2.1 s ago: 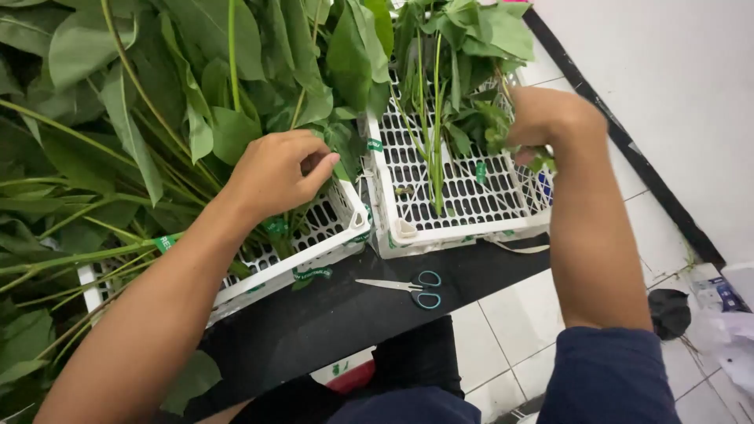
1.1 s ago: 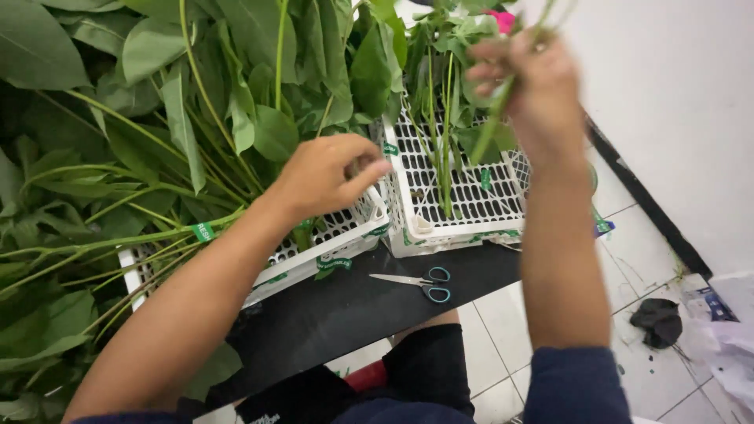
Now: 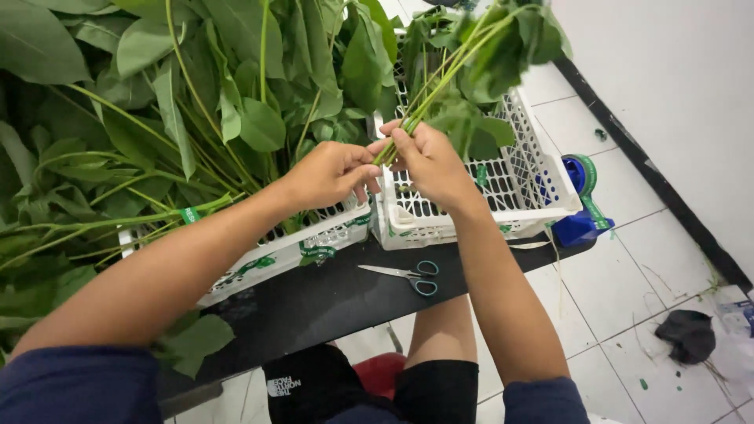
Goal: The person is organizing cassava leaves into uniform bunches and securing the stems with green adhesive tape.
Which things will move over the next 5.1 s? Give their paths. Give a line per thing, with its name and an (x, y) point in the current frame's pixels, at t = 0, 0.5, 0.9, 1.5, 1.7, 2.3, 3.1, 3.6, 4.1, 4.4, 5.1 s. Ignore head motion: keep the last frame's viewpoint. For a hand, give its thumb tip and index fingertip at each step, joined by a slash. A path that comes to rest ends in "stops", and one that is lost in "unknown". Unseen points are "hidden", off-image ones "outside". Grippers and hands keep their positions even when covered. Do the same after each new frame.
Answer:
cassava leaf bunch with thin green and reddish stalks: (465, 61) (456, 71) (466, 72) (463, 71) (454, 79) (447, 91) (439, 101) (439, 115) (437, 117) (438, 121) (466, 126)
small scrap of green tape: (409, 122) (412, 149) (444, 138) (457, 130) (449, 136) (448, 144) (455, 195) (483, 218) (487, 218) (486, 221) hidden
left hand: (379, 168)/(380, 172) (405, 181)/(412, 179) (436, 174)/(444, 172) (419, 152)/(427, 152) (425, 158)/(434, 157) (426, 164)/(430, 173) (417, 155)/(428, 168) (416, 156)/(429, 167) (417, 157)/(430, 167) (426, 160)/(431, 167) (442, 188)/(456, 186)
right hand: (409, 133)/(395, 131) (410, 161)/(391, 157) (441, 146)/(436, 142) (452, 131)/(460, 129) (441, 139)/(450, 127) (423, 147)/(434, 131) (451, 198)/(454, 178) (484, 218)/(488, 204) (485, 221)/(485, 204) (499, 222)/(488, 213) (478, 171)/(468, 163)

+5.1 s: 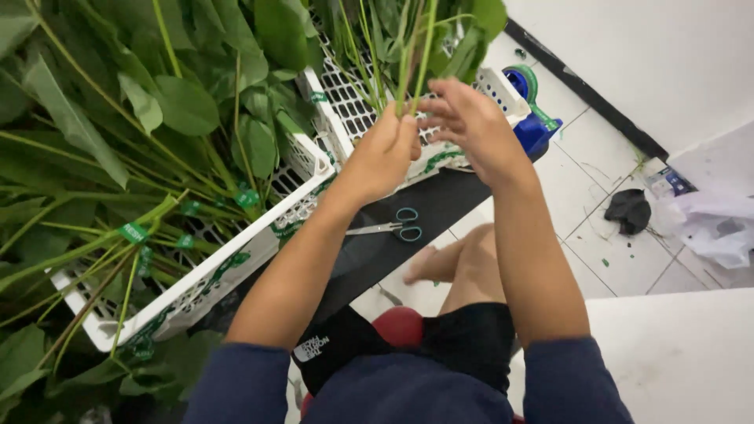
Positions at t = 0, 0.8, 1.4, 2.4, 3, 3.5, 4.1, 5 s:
cassava leaf bunch with thin green and reddish stalks: (418, 41) outside (447, 8) (362, 23) (389, 24) (383, 27) (392, 28) (429, 19)
strip of green printed tape: hidden hidden hidden (545, 107) (564, 109) (571, 129) (554, 142) (452, 100)
left hand: (411, 116)/(422, 113) (397, 100)/(416, 93) (417, 131)/(430, 138) (416, 106)/(418, 107) (429, 105)/(429, 108) (416, 108)/(419, 109) (418, 107)/(421, 109) (415, 120)/(419, 75)
right hand: (445, 85)/(427, 86) (404, 27)/(393, 41) (436, 55)/(413, 43) (546, 90)/(551, 108) (561, 96)/(559, 106) (571, 115)/(568, 132) (560, 128)/(559, 143) (450, 100)/(469, 112)

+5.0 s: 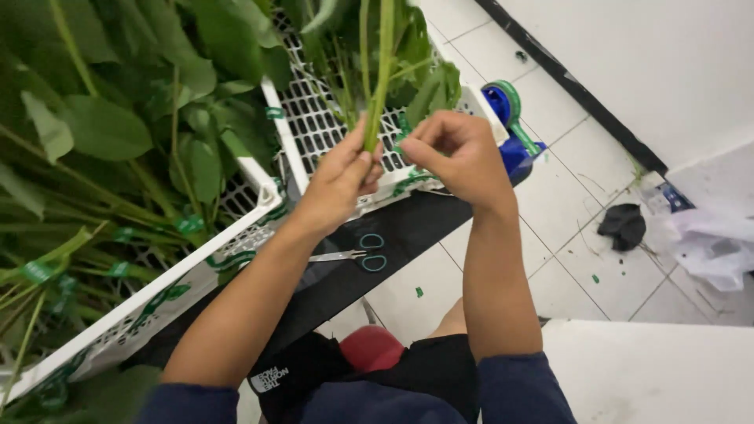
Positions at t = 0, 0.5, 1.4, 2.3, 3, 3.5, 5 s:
cassava leaf bunch with thin green and reddish stalks: (383, 47) (413, 49) (389, 23) outside outside outside outside
strip of green printed tape: (401, 144) (368, 145) (343, 121) (218, 75) (219, 68) (216, 64) (239, 72)
left hand: (368, 157)/(375, 107) (363, 158)/(326, 100) (322, 148)/(290, 76) (203, 102)/(202, 53) (193, 91)/(193, 79) (199, 80)/(204, 83) (221, 84)/(257, 103)
right hand: (398, 144)/(420, 158) (363, 136)/(388, 153) (365, 115)/(361, 113) (225, 65)/(212, 55) (230, 69)/(217, 63) (247, 68)/(235, 67) (255, 81)/(231, 55)

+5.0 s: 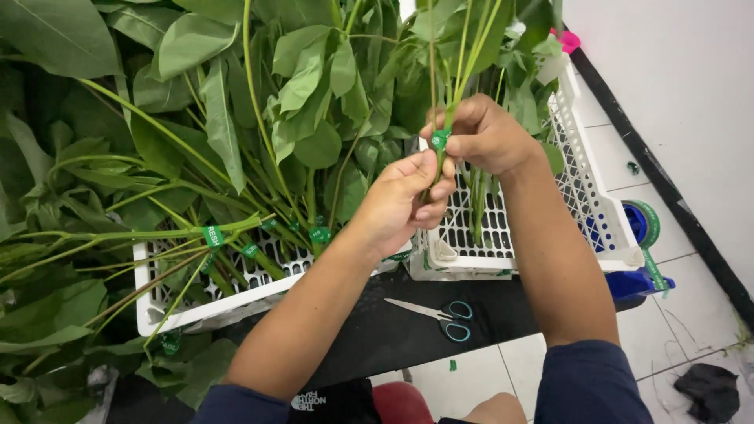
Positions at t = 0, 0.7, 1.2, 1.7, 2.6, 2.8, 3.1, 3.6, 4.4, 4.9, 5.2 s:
cassava leaf bunch with thin green and reddish stalks: (454, 53) (412, 67) (318, 102) (307, 139) (392, 205) (315, 185) (295, 175) (277, 167) (304, 146) (292, 156) (295, 166)
taped cassava leaf bunch with a thick stem: (94, 257) (94, 257) (94, 257) (94, 257) (94, 257) (86, 276) (74, 275) outside (105, 163) (129, 197) (118, 213)
left hand: (430, 148)/(450, 171) (396, 177)/(360, 147) (277, 203)/(272, 196) (257, 233)/(234, 239) (84, 347)/(108, 323) (42, 317)/(101, 297) (41, 288)/(59, 294) outside (173, 186)/(143, 173) (163, 183)/(176, 182) (106, 241)/(164, 225)
right hand: (442, 146)/(435, 121) (384, 191)/(396, 180) (355, 217)/(358, 197) (385, 163)/(389, 156) (419, 276)/(395, 247) (299, 279)/(272, 187) (213, 237)/(239, 143) (164, 187)/(203, 181) (191, 172)/(216, 166) (251, 202)/(206, 176) (249, 339)/(233, 256)

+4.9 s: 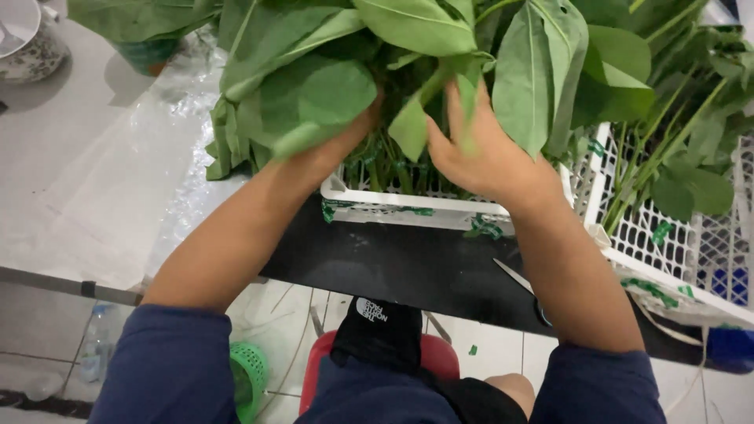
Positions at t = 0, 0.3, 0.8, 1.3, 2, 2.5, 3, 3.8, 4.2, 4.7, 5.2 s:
cassava leaf bunch with thick green stems: (660, 135) (660, 135) (660, 135) (681, 138) (686, 133) (677, 142) (726, 139) outside outside (753, 155) (720, 144)
left hand: (374, 69)/(371, 74) (312, 103)/(353, 109) (415, 244)/(347, 278) (673, 378)/(626, 319) (726, 221)/(679, 206) (709, 215)/(667, 194) (710, 220)/(664, 212) (702, 212)/(657, 211) (701, 210)/(654, 210) (735, 222)/(682, 219) (719, 238)/(671, 216)
right hand: (477, 111)/(454, 71) (468, 226)/(453, 153) (736, 180)/(710, 183) (617, 214)/(639, 235) (647, 200)/(645, 207) (621, 218)/(633, 224) (713, 192)/(706, 197) outside outside (690, 215)/(685, 232) (677, 219)/(672, 220)

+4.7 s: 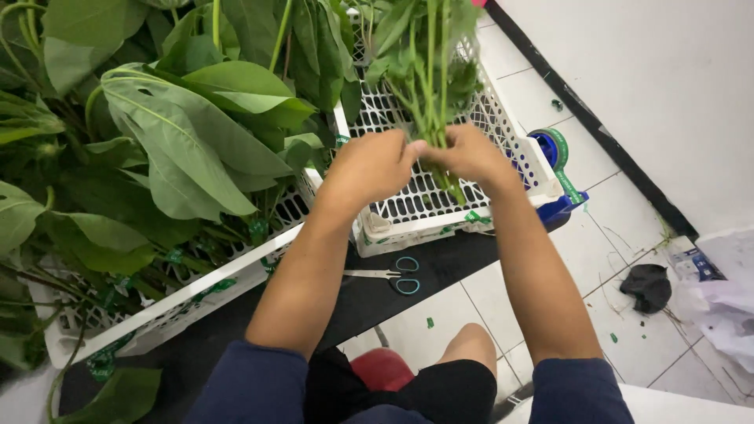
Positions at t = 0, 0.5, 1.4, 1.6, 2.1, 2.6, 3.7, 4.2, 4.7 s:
cassava leaf bunch with thick green stems: (430, 77) (410, 81) (376, 57) (359, 47) (374, 52) (393, 56) (472, 122) (488, 134) (502, 141)
single thin cassava stalk: (415, 103) (415, 103) (415, 103) (415, 103) (423, 123) (495, 72) hidden hidden hidden
roll of green printed tape: (550, 150) (550, 150) (550, 150) (550, 150) (550, 150) (550, 150) (550, 150) (559, 155) (571, 154)
left hand: (421, 148)/(404, 161) (429, 162)/(404, 160) (400, 88)/(403, 70) (367, 63)/(369, 41) (391, 83)/(394, 42) (414, 96)/(415, 59) (498, 166)/(494, 136) (509, 183)/(496, 163) (521, 182)/(504, 162)
right hand: (416, 150)/(426, 164) (415, 157)/(416, 158) (390, 168)/(381, 115) (405, 117)/(419, 98) (423, 125)/(423, 127) (497, 75)/(494, 68) (602, 191)/(596, 169) (579, 176)/(581, 200) (612, 184)/(605, 203)

